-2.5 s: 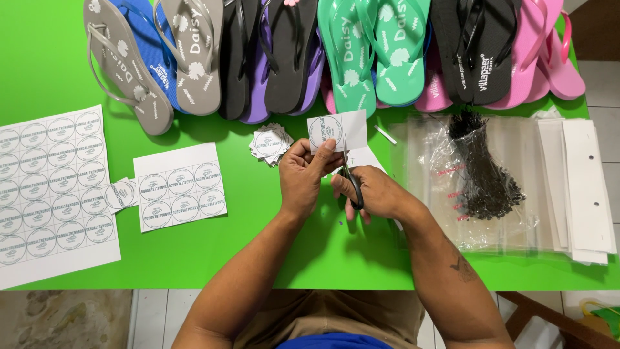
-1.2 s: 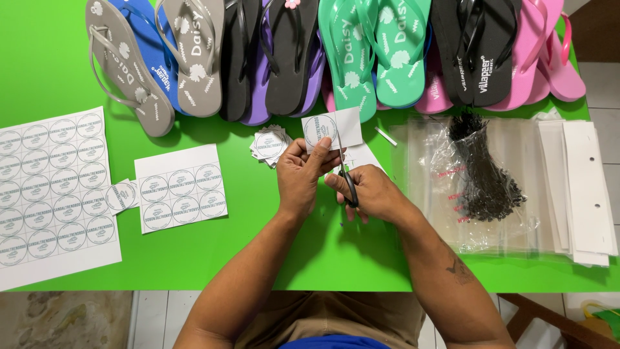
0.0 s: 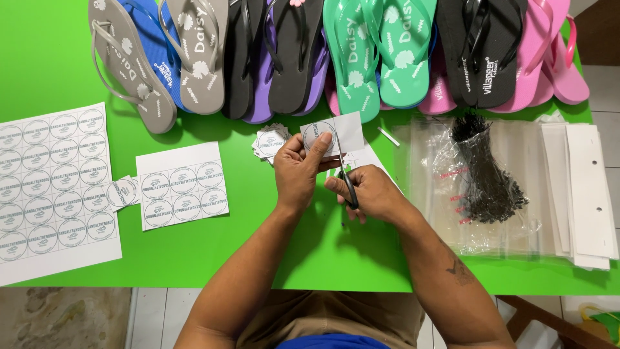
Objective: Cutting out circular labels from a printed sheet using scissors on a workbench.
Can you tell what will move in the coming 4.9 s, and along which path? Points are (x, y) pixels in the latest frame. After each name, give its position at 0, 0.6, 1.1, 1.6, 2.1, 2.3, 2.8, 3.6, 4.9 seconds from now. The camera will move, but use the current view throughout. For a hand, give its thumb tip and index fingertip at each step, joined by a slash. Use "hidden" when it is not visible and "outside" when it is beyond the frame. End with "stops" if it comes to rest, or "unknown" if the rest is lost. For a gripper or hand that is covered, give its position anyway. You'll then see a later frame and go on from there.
right hand: (323, 180)/(342, 204) (323, 179)/(342, 204) (324, 177)/(343, 203) (322, 179)/(342, 204) (323, 179)/(343, 203) (324, 179)/(343, 202) (323, 179)/(342, 202) (324, 174)/(341, 198) (325, 175)/(341, 191)

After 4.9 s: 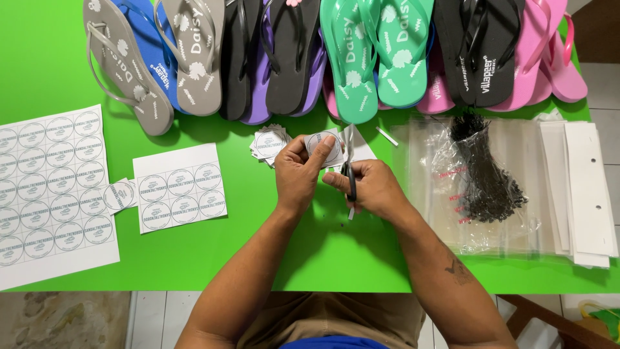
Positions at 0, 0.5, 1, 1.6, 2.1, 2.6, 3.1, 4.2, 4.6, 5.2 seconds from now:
black-handled scissors: (350, 171) (403, 142) (354, 171) (349, 177) stops
single printed paper label: (324, 147) (344, 146) (321, 134) (324, 136) (325, 137) (325, 138) (323, 136) stops
left hand: (329, 141)/(326, 145) (345, 145)/(340, 149) (326, 137)/(320, 142) (330, 139)/(322, 146) (331, 139)/(324, 146) (332, 140)/(324, 148) (331, 139)/(323, 146) (326, 134)/(322, 137) stops
right hand: (324, 176)/(340, 192) (362, 144)/(384, 133) (333, 170)/(346, 193) (328, 181)/(340, 202) (328, 181)/(340, 201) (329, 179)/(340, 201) (327, 179)/(344, 203) stops

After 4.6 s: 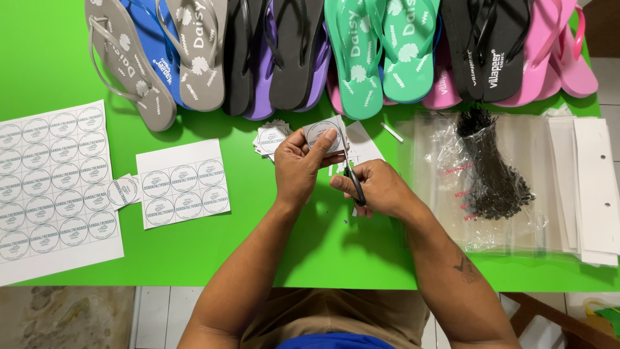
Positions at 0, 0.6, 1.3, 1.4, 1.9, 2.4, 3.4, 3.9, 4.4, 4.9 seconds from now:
black-handled scissors: (351, 174) (351, 173) (353, 171) (353, 171) (354, 171) (354, 171) (396, 137) (399, 132) (394, 135) (395, 136)
single printed paper label: (325, 136) (325, 135) (329, 139) (329, 139) (331, 141) (331, 142) (336, 142) (342, 141) (276, 128) (272, 138)
left hand: (334, 130)/(328, 134) (332, 131)/(329, 133) (339, 134)/(334, 136) (339, 134)/(335, 136) (338, 138)/(335, 139) (339, 138)/(335, 140) (345, 142)/(337, 137) (343, 143)/(334, 141) (280, 132)/(265, 138) (240, 145)/(213, 127)
right hand: (328, 178)/(347, 199) (327, 178)/(348, 200) (331, 175)/(350, 197) (331, 176)/(349, 197) (331, 174)/(349, 195) (332, 173)/(348, 194) (394, 126)/(361, 150) (385, 124)/(367, 144) (371, 128)/(365, 145) (368, 130)/(364, 145)

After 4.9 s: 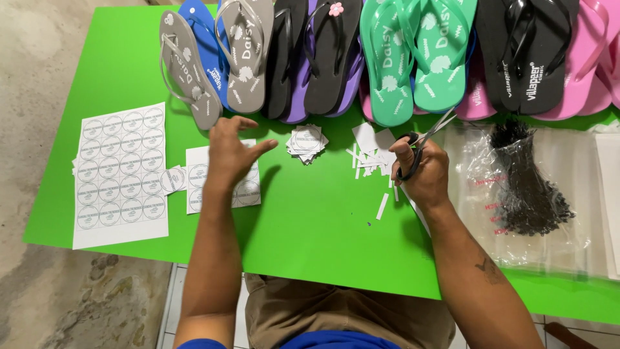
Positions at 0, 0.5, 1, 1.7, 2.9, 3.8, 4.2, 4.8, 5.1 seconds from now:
black-handled scissors: (420, 143) (416, 143) (416, 143) (392, 162) (433, 145) (379, 181) (384, 175) stops
small sheet of six circular labels: (223, 176) (228, 175) (234, 181) (328, 174) (374, 113) (347, 97) (363, 106) stops
left hand: (275, 147)/(253, 130) (245, 178)/(224, 147) (250, 175)/(233, 150) (337, 164)/(329, 142) (374, 144)/(370, 147) (360, 126)/(355, 122) (373, 139)/(369, 132) stops
right hand: (394, 137)/(390, 152) (390, 138)/(387, 151) (387, 140)/(388, 150) (357, 174)/(375, 152) (386, 141)/(418, 124) (363, 186)/(363, 191) (366, 177)/(370, 191) stops

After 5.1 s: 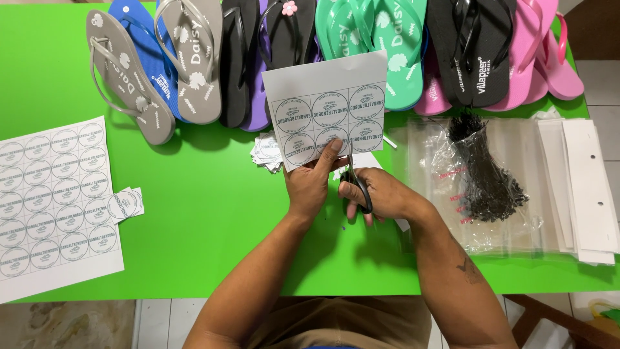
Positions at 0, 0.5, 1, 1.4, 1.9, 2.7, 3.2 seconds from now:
small sheet of six circular labels: (326, 110) (326, 110) (321, 106) (317, 104) (314, 104) (324, 107) (322, 106)

